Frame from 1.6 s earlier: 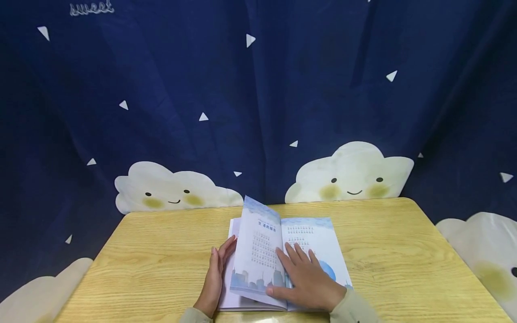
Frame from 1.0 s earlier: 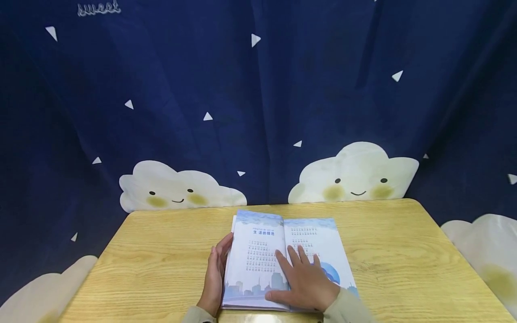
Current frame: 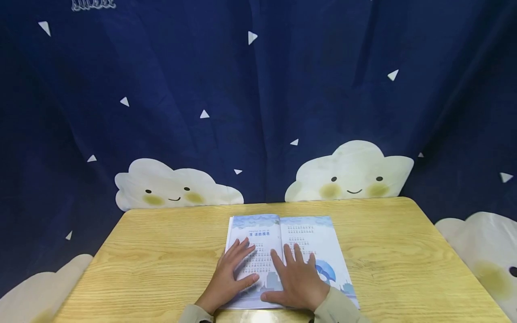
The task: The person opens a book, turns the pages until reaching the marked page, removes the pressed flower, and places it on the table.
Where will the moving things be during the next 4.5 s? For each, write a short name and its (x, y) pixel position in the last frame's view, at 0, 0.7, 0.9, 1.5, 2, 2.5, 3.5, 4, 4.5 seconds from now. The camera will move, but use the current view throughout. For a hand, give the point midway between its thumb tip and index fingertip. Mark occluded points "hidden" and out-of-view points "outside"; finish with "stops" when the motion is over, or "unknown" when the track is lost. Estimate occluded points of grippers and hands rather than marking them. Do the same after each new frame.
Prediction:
left hand: (259, 260) (265, 270) stops

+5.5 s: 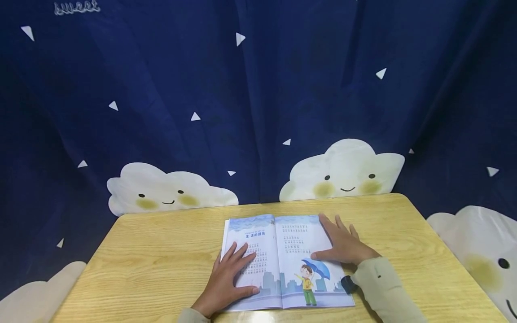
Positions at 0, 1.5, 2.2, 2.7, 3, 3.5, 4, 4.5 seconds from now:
right hand: (317, 234) (317, 234) (318, 229) (325, 214) (326, 214) (325, 216) (328, 214) (311, 227)

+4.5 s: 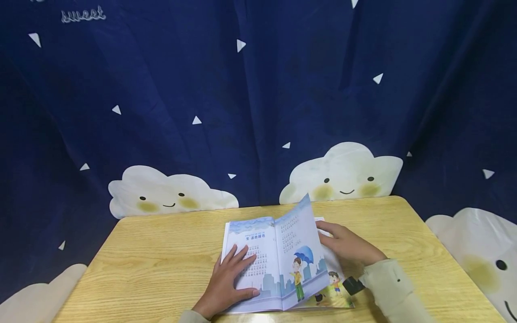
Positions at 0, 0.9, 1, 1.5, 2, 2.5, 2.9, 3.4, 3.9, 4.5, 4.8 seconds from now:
left hand: (261, 272) (260, 271) (260, 270) (235, 246) (227, 242) (220, 240) (220, 241) (230, 242) (255, 263) (260, 273) (260, 275)
right hand: (311, 228) (282, 252) (280, 253) (276, 255) (265, 261) (261, 266) (260, 269) (259, 271) (260, 270) (264, 263) (275, 249)

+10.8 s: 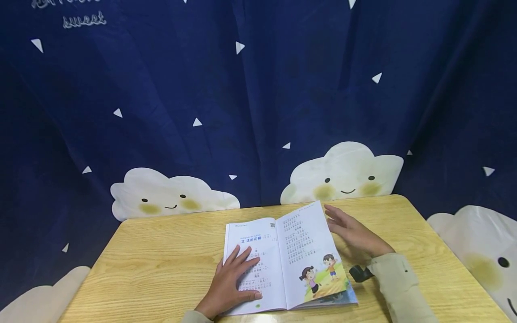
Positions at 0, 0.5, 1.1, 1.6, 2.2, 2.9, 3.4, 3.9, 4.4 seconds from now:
right hand: (327, 214) (315, 221) (307, 237) (290, 245) (283, 250) (276, 252) (270, 257) (267, 259) (266, 261)

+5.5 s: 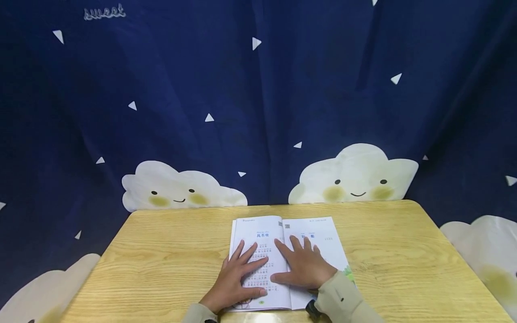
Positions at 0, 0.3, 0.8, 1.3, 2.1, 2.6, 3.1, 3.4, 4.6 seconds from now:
right hand: (275, 257) (281, 251) (299, 236) (316, 236) (318, 240) (318, 241) (318, 239) (318, 236) (326, 227)

